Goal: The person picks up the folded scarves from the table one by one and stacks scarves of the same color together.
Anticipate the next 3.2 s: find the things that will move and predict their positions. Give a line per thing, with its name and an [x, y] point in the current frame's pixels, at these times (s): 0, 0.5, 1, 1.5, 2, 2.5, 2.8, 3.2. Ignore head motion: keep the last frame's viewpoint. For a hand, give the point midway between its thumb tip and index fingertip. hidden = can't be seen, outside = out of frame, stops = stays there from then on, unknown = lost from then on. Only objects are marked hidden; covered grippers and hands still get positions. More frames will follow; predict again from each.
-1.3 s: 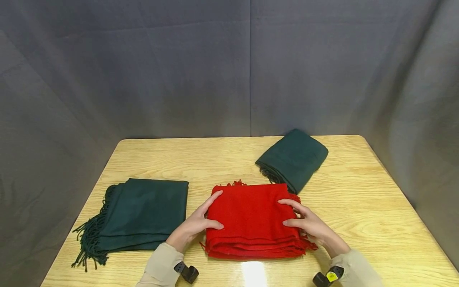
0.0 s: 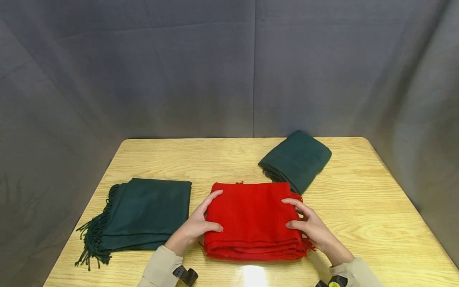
stack of folded red scarves: [254, 219] [251, 214] [246, 209] [241, 200] [237, 191] [234, 182] [234, 177] [231, 172]
left hand: [225, 205] [222, 200] [216, 194] [211, 186] [206, 178] [203, 170] [202, 165] [200, 161]
right hand: [281, 208] [279, 203] [275, 198] [272, 190] [267, 181] [264, 172] [264, 167] [261, 162]

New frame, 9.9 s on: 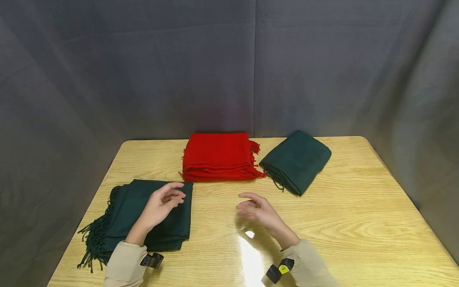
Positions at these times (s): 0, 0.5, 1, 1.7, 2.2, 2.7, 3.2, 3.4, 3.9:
left hand: [187, 189] [171, 192] [152, 191] [130, 195] [123, 196] [121, 193] [121, 193] [124, 195] [128, 195]
right hand: [241, 199] [225, 197] [215, 197] [208, 199] [202, 198] [196, 198] [189, 200] [188, 200] [185, 198]

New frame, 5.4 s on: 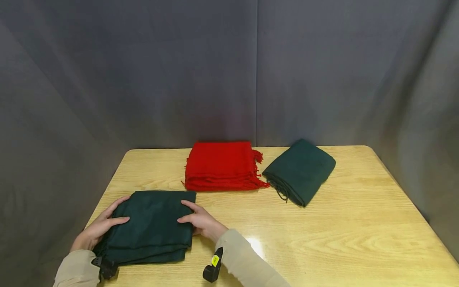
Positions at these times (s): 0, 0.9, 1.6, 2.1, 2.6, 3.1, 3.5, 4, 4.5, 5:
stack of fringed dark green scarves: [149, 227] [150, 228] [154, 227] [154, 225] [159, 224] [164, 223] [170, 221] [178, 221] [186, 221] [195, 219]
left hand: [137, 202] [139, 205] [138, 204] [139, 203] [141, 205] [144, 207] [149, 204] [155, 205] [161, 204] [168, 203]
right hand: [183, 208] [187, 209] [189, 208] [190, 207] [193, 206] [199, 205] [205, 203] [213, 203] [220, 203] [229, 202]

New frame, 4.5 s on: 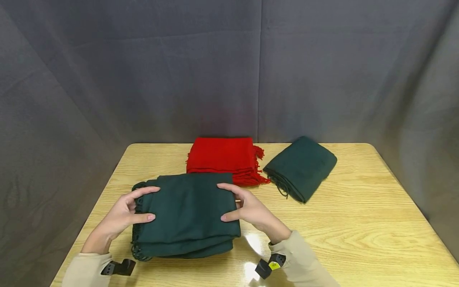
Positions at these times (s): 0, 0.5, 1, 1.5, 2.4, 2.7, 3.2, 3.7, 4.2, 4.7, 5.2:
stack of fringed dark green scarves: [186, 215] [196, 214] [204, 215] [213, 216] [229, 217] [237, 219] [243, 226] [251, 234] stops
left hand: [162, 198] [170, 197] [176, 198] [184, 197] [201, 199] [209, 202] [217, 210] [221, 215] [214, 215] [212, 203] [236, 190]
right hand: [221, 198] [230, 198] [237, 199] [245, 201] [261, 203] [268, 205] [273, 211] [278, 219] [285, 220] [296, 212] [307, 197]

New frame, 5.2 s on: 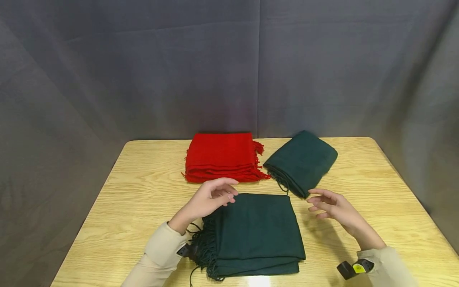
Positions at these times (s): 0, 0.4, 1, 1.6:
left hand: [236, 187] [252, 176] [263, 165] [269, 162]
right hand: [308, 193] [312, 179] [318, 160] [320, 151]

